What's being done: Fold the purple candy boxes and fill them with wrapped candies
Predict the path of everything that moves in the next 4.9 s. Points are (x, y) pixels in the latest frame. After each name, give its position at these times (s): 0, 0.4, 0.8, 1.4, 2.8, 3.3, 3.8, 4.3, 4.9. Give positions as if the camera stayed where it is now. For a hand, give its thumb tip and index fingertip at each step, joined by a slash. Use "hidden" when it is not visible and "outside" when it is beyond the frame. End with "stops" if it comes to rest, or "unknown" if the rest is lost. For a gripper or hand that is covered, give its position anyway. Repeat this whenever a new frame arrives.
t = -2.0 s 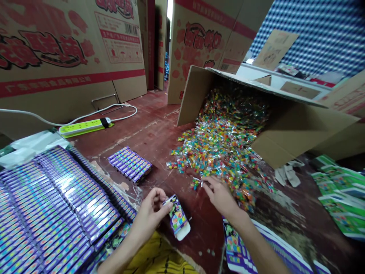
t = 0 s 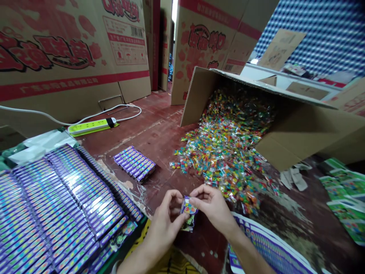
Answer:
purple candy box: (189, 213) (185, 216) (171, 200) (147, 173) stops
purple candy box: hidden hidden hidden hidden (224, 211) (201, 220) (196, 207) (194, 216) (191, 217)
left hand: (190, 213)/(183, 202) (186, 214)/(186, 199) (172, 196)/(167, 185) (129, 149)/(129, 150) (226, 230)/(222, 200) (208, 226)/(212, 222) (196, 206)/(187, 189) (195, 213)/(194, 201) (190, 215)/(189, 196)
right hand: (190, 199)/(194, 198) (190, 198)/(188, 205) (170, 217)/(168, 182) (141, 186)/(156, 159) (232, 200)/(225, 201) (208, 228)/(207, 222) (202, 203)/(203, 191) (202, 202)/(200, 205) (194, 197)/(199, 200)

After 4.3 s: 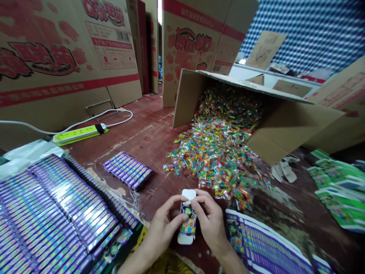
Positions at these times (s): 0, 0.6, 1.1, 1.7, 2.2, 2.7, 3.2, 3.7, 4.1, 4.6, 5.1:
purple candy box: (188, 218) (184, 219) (177, 222) (165, 204) (180, 204) (201, 217) (206, 235) (197, 230) (189, 233) (171, 235) (165, 212)
clear packet of colorful candies: hidden hidden hidden (172, 166) (191, 185) hidden hidden hidden hidden hidden hidden
left hand: (188, 215)/(187, 203) (183, 218)/(182, 198) (175, 212)/(169, 208) (165, 214)/(168, 203) (178, 212)/(181, 199) (204, 228)/(200, 205) (210, 241)/(205, 218) (199, 231)/(192, 214) (188, 238)/(189, 208) (174, 234)/(174, 212) (164, 213)/(158, 192)
right hand: (194, 203)/(193, 206) (187, 199)/(192, 201) (180, 186)/(176, 188) (171, 167)/(174, 167) (194, 180)/(194, 184) (207, 204)/(201, 202) (213, 218)/(208, 221) (201, 215)/(202, 217) (192, 214)/(197, 216) (176, 228)/(176, 217) (170, 225)/(160, 198)

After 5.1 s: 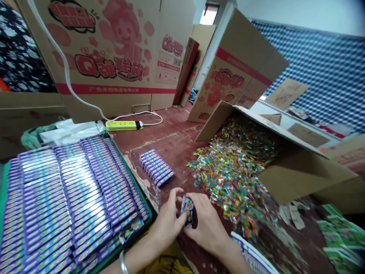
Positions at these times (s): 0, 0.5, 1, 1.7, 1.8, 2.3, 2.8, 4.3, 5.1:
purple candy box: (187, 210) (169, 182) (167, 179) stops
purple candy box: hidden hidden hidden (241, 254) (241, 254) (241, 254) (241, 254) (205, 219) (213, 220)
stack of flat purple boxes: (255, 257) (255, 257) (255, 257) (255, 257) outside (269, 271) (265, 258) (272, 240) (272, 240)
left hand: (187, 211)/(184, 192) (152, 148)/(150, 145) (157, 154)/(154, 151) (224, 240)/(233, 226) outside/(252, 272) outside (225, 264)/outside (200, 234)/(209, 208) (221, 224)/(221, 214)
right hand: (189, 223)/(186, 196) (165, 191)/(179, 173) (158, 187)/(177, 170) (274, 250)/(287, 233) outside/(306, 265) (257, 270)/(274, 252) (237, 254)/(251, 235) (215, 204)/(210, 203) (219, 224)/(214, 212)

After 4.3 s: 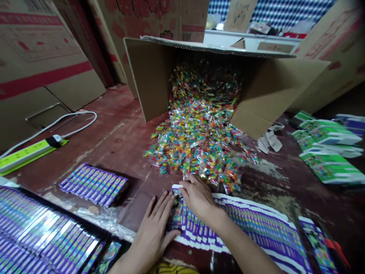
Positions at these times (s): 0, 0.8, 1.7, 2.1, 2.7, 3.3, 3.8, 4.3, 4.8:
purple candy box: (177, 209) (171, 222) (185, 210) (184, 220) (185, 221) (180, 228) (167, 218) (167, 193) (178, 195)
clear packet of colorful candies: hidden hidden hidden hidden hidden hidden (177, 158) (184, 169) (179, 176)
left hand: (177, 227)/(176, 198) (175, 229)/(183, 204) (179, 211)/(175, 191) (182, 216)/(180, 204) (181, 220)/(180, 195) (179, 216)/(180, 204) (162, 202)/(156, 196) (165, 202)/(164, 198) (177, 204)/(176, 200)
right hand: (182, 187)/(178, 188) (175, 229)/(171, 210) (188, 204)/(189, 190) (189, 203)/(187, 206) (185, 199)/(192, 205) (183, 211)/(183, 207) (184, 159)/(174, 160) (190, 160)/(187, 160) (182, 177)/(183, 180)

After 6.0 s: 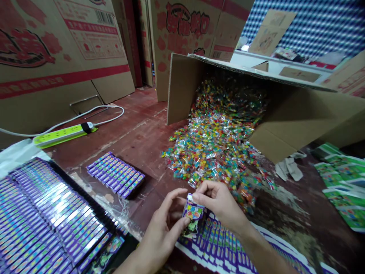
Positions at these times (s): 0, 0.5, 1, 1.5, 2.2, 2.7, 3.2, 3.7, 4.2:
purple candy box: (193, 217) (174, 206) (143, 195) (144, 197) (135, 196) (138, 189) stops
purple candy box: hidden hidden hidden hidden hidden (183, 227) (190, 219) (192, 214) (189, 227)
left hand: (189, 217)/(187, 193) (174, 202)/(173, 188) (123, 188)/(122, 181) (126, 195)/(127, 187) (129, 205)/(126, 198) (136, 206)/(130, 203) (188, 241)/(183, 227) (203, 233)/(197, 198) (195, 225)/(202, 227)
right hand: (192, 197)/(197, 201) (181, 241)/(180, 184) (135, 210)/(149, 163) (144, 215)/(146, 169) (148, 188)/(141, 189) (176, 178)/(168, 176) (197, 199)/(194, 200) (204, 202)/(197, 198) (198, 227)/(198, 222)

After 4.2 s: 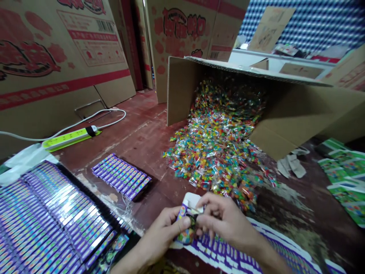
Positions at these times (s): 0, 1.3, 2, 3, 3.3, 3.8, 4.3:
purple candy box: (188, 221) (186, 226) (185, 229) (189, 203) (194, 198) (200, 202) (199, 207)
clear packet of colorful candies: hidden hidden hidden (240, 174) (216, 185) hidden hidden
left hand: (194, 220)/(202, 223) (187, 216)/(180, 203) (186, 219)/(186, 204) (187, 212)/(186, 205) (192, 208)/(192, 201) (198, 208)/(197, 197) (198, 211)/(195, 196)
right hand: (198, 222)/(198, 217) (193, 204)/(194, 207) (190, 206)/(191, 214) (239, 167)/(236, 167) (224, 182)/(222, 184) (208, 191)/(203, 193) (204, 196)/(206, 199)

